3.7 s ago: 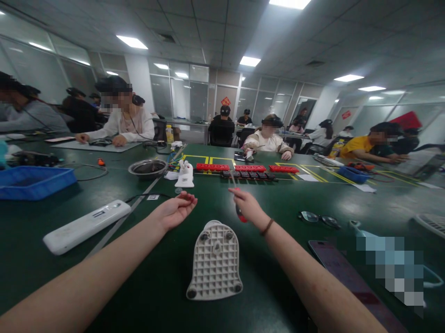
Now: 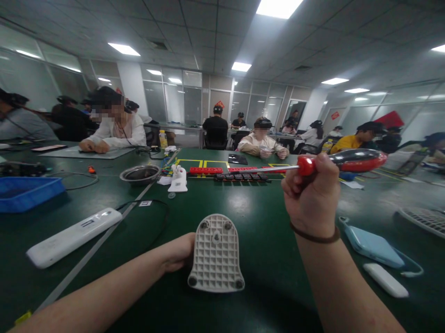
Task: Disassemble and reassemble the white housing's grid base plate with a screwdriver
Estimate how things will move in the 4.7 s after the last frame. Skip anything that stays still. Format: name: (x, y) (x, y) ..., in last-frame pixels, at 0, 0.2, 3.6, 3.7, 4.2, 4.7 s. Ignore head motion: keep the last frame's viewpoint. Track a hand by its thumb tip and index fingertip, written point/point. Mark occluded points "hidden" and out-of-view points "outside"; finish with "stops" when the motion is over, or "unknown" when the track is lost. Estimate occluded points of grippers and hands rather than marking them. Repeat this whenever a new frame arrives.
white housing with grid base plate: hidden (207, 223) (179, 242) (196, 246) (201, 246) (212, 255)
red and black screwdriver: (316, 165) (342, 164) (278, 237) (270, 197) (286, 180) (239, 199)
small white hinge bracket: hidden hidden (165, 214) (181, 222) (195, 217) (206, 214)
right hand: (322, 151)/(305, 162) (344, 150)/(323, 160) (248, 238)/(253, 224) (228, 203)/(231, 203) (257, 180)/(255, 185) (231, 200)/(228, 190)

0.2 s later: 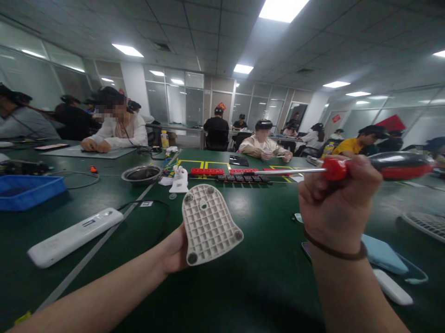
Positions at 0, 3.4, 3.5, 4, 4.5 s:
white housing with grid base plate: (210, 225) (185, 246) (200, 249) (205, 249) (215, 258)
red and black screwdriver: (348, 168) (285, 242) (276, 200) (291, 184) (241, 201)
small white hinge bracket: hidden (168, 215) (183, 224) (197, 219) (208, 215)
left hand: (204, 215)/(219, 221) (192, 223)/(220, 225) (201, 221)/(229, 236) (202, 221)/(231, 239) (212, 258)/(222, 233)
right hand: (352, 155)/(329, 164) (256, 243)/(261, 228) (234, 206)/(236, 206) (262, 184)/(261, 188) (233, 202)/(230, 191)

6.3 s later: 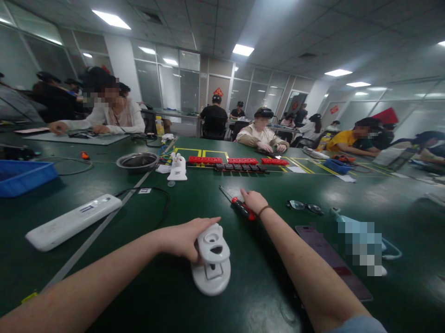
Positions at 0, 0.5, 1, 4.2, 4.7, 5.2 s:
white housing with grid base plate: (212, 260) (211, 231) (217, 201) (209, 261) (213, 251) (213, 255)
small white hinge bracket: (247, 215) (260, 209) (260, 209) (260, 209) (256, 205) (228, 195)
left hand: (199, 265)/(218, 217) (206, 229)/(204, 182) (192, 204)/(214, 211) (208, 256)/(206, 242) (203, 250)/(209, 223) (204, 253)/(211, 224)

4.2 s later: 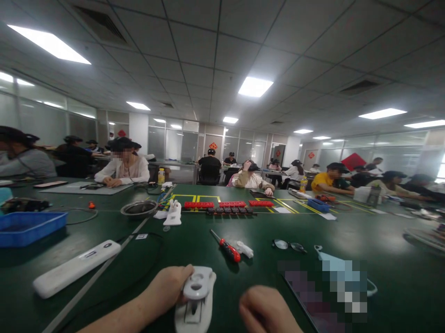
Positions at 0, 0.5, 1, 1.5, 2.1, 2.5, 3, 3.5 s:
white housing with grid base plate: (195, 298) (200, 282) (198, 283) (201, 283) (198, 288) stops
small white hinge bracket: (244, 249) (241, 244) (213, 233) (209, 243) (204, 254) (197, 262) (204, 267) (197, 261)
left hand: (194, 291)/(193, 280) (191, 290)/(198, 263) (191, 291)/(199, 262) (194, 286)/(198, 265) (193, 288)/(197, 266) (191, 288)/(195, 271) (191, 288)/(196, 268) (192, 287)/(195, 273)

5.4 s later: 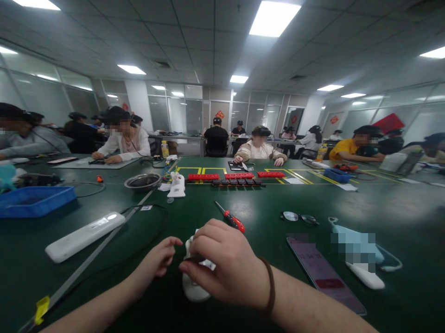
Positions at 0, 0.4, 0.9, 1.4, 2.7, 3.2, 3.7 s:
white housing with grid base plate: (195, 277) (197, 252) (189, 220) (189, 223) (198, 241) (196, 244) (196, 244)
red and black screwdriver: (231, 218) (231, 218) (231, 218) (231, 218) (231, 218) (225, 213) (232, 191)
small white hinge bracket: hidden (206, 222) (201, 206) (202, 207) hidden hidden hidden
left hand: (180, 258)/(187, 249) (204, 242)/(203, 239) (200, 222)/(199, 232) (200, 228)/(195, 236) (202, 244)/(197, 249) (183, 226)/(181, 214) (187, 203)/(188, 197)
right hand: (182, 265)/(194, 263) (210, 216)/(216, 221) (210, 222)/(207, 226) (210, 223)/(212, 216) (209, 237)/(214, 242) (231, 223)/(227, 210) (235, 177)/(227, 175)

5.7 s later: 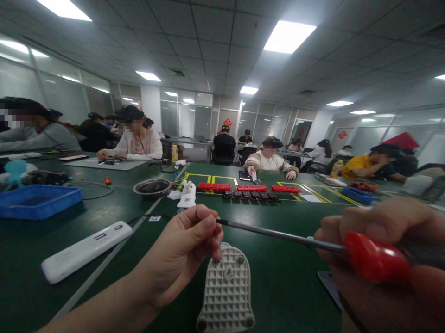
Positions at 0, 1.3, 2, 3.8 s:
red and black screwdriver: hidden (345, 217) (344, 223) (359, 197)
small black screw: (221, 221) (222, 209) (225, 214) hidden
left hand: (220, 221)/(216, 221) (218, 210)/(216, 204) (224, 213)/(221, 209) (229, 277)/(235, 277)

